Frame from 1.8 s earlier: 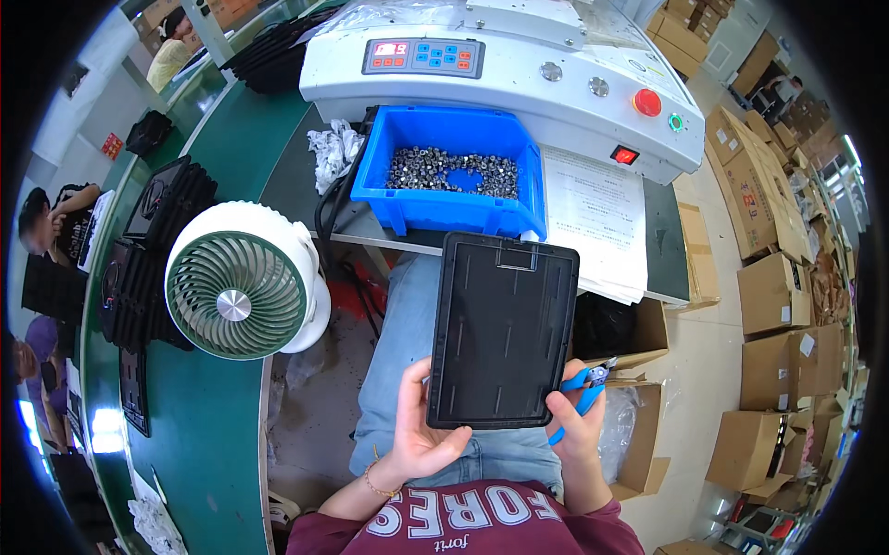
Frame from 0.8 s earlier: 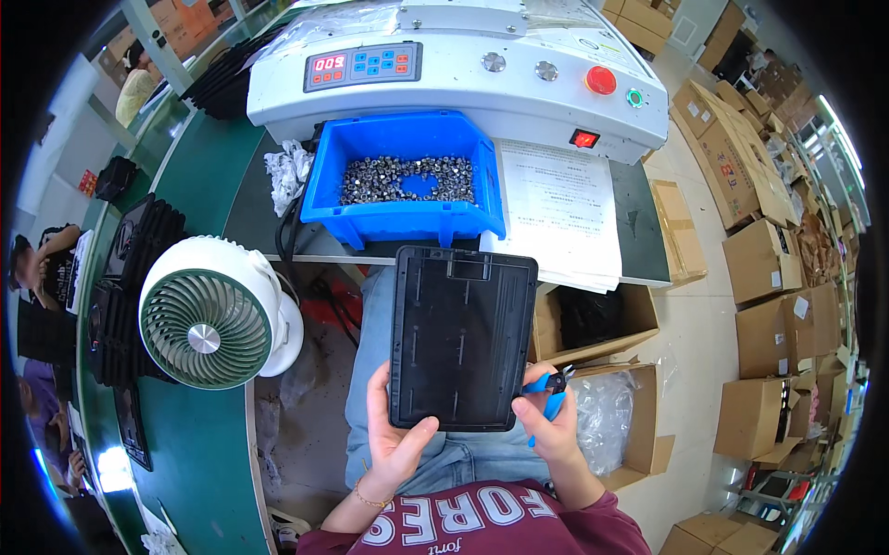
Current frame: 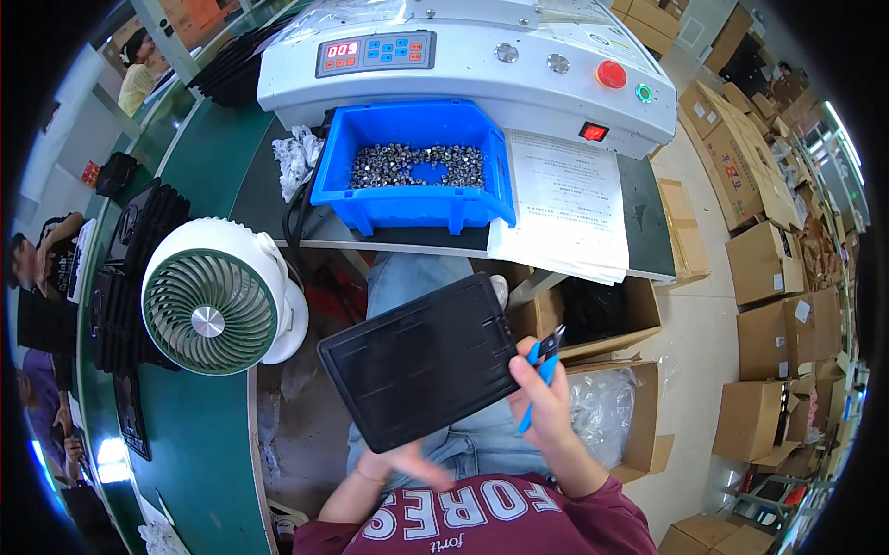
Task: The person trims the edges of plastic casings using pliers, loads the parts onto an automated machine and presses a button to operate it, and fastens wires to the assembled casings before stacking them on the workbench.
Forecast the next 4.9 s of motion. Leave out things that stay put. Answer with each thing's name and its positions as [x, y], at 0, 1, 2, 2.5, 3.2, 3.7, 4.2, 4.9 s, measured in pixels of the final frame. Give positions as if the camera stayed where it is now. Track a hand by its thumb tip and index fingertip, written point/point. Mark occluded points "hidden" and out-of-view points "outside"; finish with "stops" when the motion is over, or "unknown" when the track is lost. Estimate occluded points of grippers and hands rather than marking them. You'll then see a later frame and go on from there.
black plastic cover panel: [421, 361] [398, 375] [386, 365] [383, 389] [402, 367] [432, 348] [413, 347] [424, 359]
blue-handled cutting pliers: [543, 361] [501, 404] [530, 399] [513, 394] [575, 367] [569, 382] [525, 419] [517, 412]
left hand: [443, 474]/[438, 374] [467, 385]/[467, 361] [440, 387]/[422, 359] [446, 406]/[440, 378] [439, 417]/[417, 376] [419, 505]/[417, 387] [432, 423]/[404, 377] [439, 429]/[435, 390]
right hand: [513, 360]/[514, 348] [514, 426]/[511, 373] [546, 405]/[525, 364] [541, 398]/[511, 360] [569, 377]/[576, 351] [522, 417]/[542, 390] [548, 420]/[522, 385] [545, 408]/[524, 375]

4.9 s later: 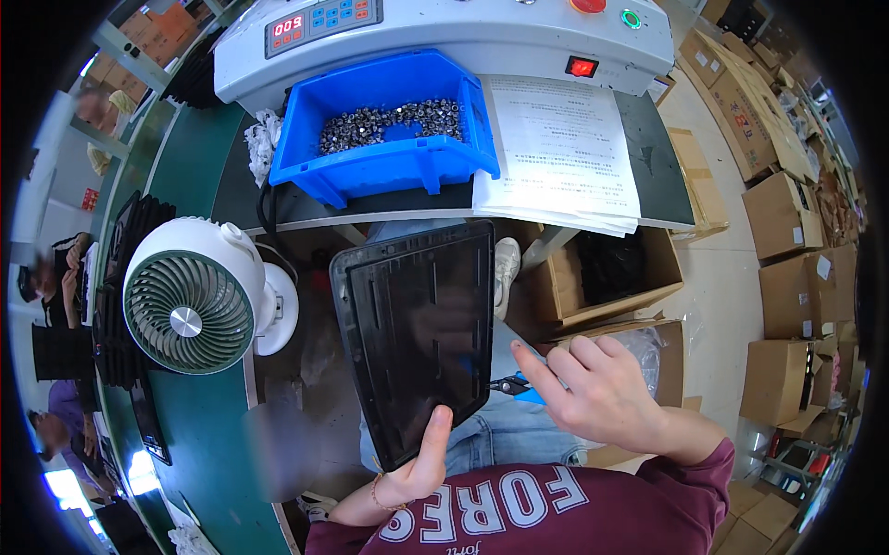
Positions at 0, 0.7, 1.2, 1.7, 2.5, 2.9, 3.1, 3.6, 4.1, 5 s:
black plastic cover panel: [415, 337] [349, 328] [350, 323] [352, 319] [420, 328] [408, 353] [188, 402] [161, 384] [150, 384] [143, 420]
blue-handled cutting pliers: [525, 388] [498, 410] [489, 409] [559, 330] [614, 153] stops
left hand: [438, 412]/[429, 370] [387, 407]/[367, 367] unknown
right hand: [556, 382]/[529, 347] [510, 420]/[491, 362] [494, 425]/[481, 365] [552, 357]/[551, 319] [488, 355]/[476, 342] [461, 395]/[466, 383] [426, 405]/[403, 394] [478, 314]/[462, 300] outside [86, 141]/[124, 30]

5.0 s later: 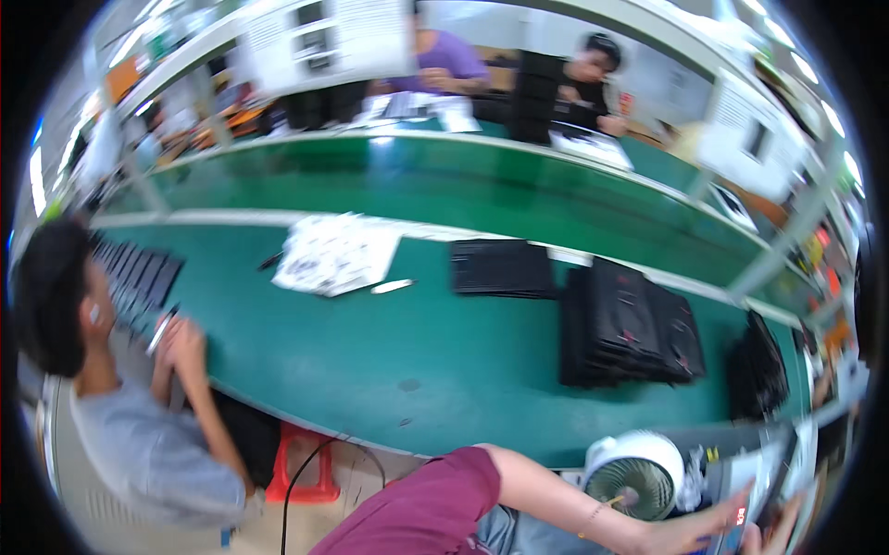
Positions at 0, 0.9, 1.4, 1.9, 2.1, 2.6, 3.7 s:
black casing with cable: hidden [651, 525] [672, 441] [668, 433] [664, 441] [659, 443] [427, 367]
left hand: [729, 507]/[749, 492] [695, 518]/[692, 543] [702, 517]/[734, 478] [704, 516]/[733, 472] [697, 522]/[727, 481] [676, 532]/[703, 498] [378, 346]/[393, 336]
right hand: [737, 529]/[783, 493] outside outside [644, 549]/[643, 545] [644, 543]/[637, 545] [638, 536]/[631, 536] [615, 553]/[607, 532]

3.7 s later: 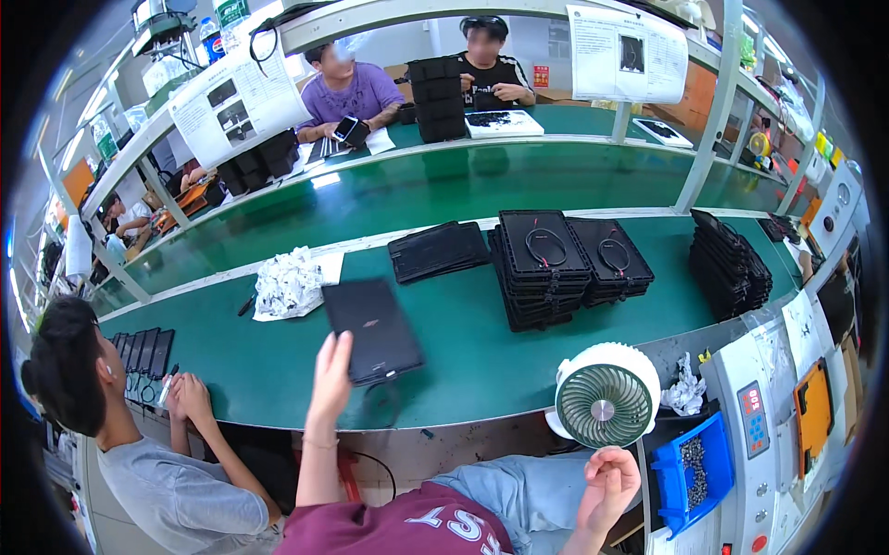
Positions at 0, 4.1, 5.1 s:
right hand: [614, 472]/[603, 456] [728, 442]/[734, 429] [731, 237]/[733, 236]

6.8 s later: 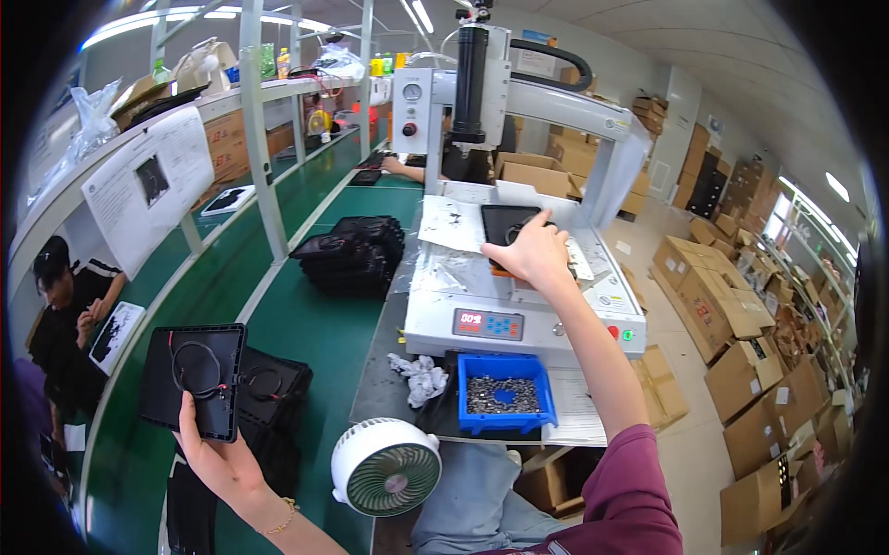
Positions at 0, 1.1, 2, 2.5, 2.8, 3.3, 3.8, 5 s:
black casing with coiled cable: [193, 379] [267, 364] [217, 381] [206, 373] stops
left hand: [184, 402]/[182, 388] [245, 383]/[247, 371] [209, 401]/[196, 382] [195, 390]/[193, 381] [194, 392]/[190, 380] [202, 389]/[191, 374] [193, 388]/[190, 381] [200, 385]/[191, 372]
right hand: [483, 252]/[548, 213] [615, 359]/[632, 337] [373, 318]/[377, 316] [381, 308]/[387, 300] [383, 304]/[389, 287] [386, 307]/[394, 292] [387, 307]/[394, 298] [350, 317]/[391, 274]

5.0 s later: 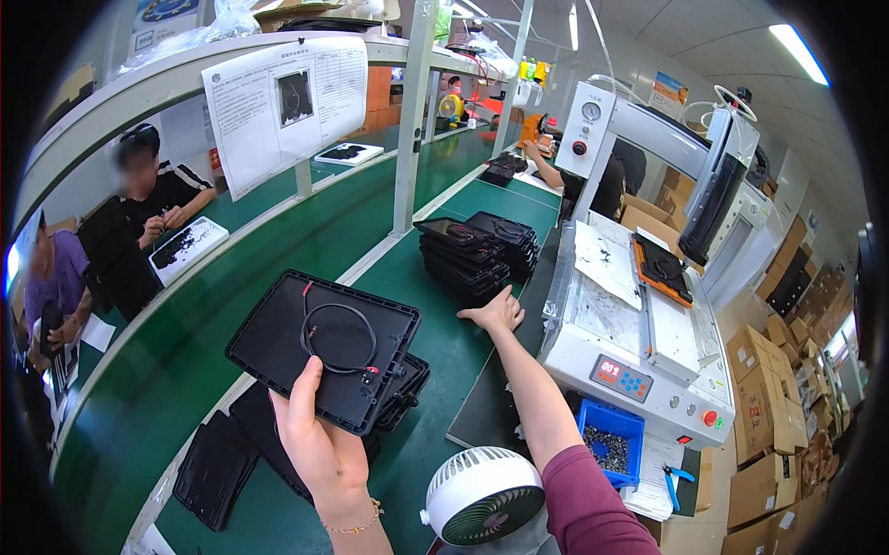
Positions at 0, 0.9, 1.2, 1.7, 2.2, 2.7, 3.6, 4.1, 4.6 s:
black casing with coiled cable: [324, 348] [305, 348] [300, 347] [300, 352] [280, 355] [306, 348] [574, 441] [567, 451] [569, 450]
stack of black casings: [464, 262] [461, 265] [441, 279] [431, 297] [431, 301] [431, 312] [487, 319] stops
small metal nut: hidden hidden hidden hidden hidden hidden hidden [626, 451] [628, 492]
right hand: [460, 315]/[514, 285] [460, 320]/[511, 293] [444, 339]/[499, 304] [425, 355]/[494, 324] [414, 289]/[443, 244] [407, 317]/[431, 269] [594, 455]/[590, 448] [626, 453]/[632, 446] [624, 501]/[633, 490]

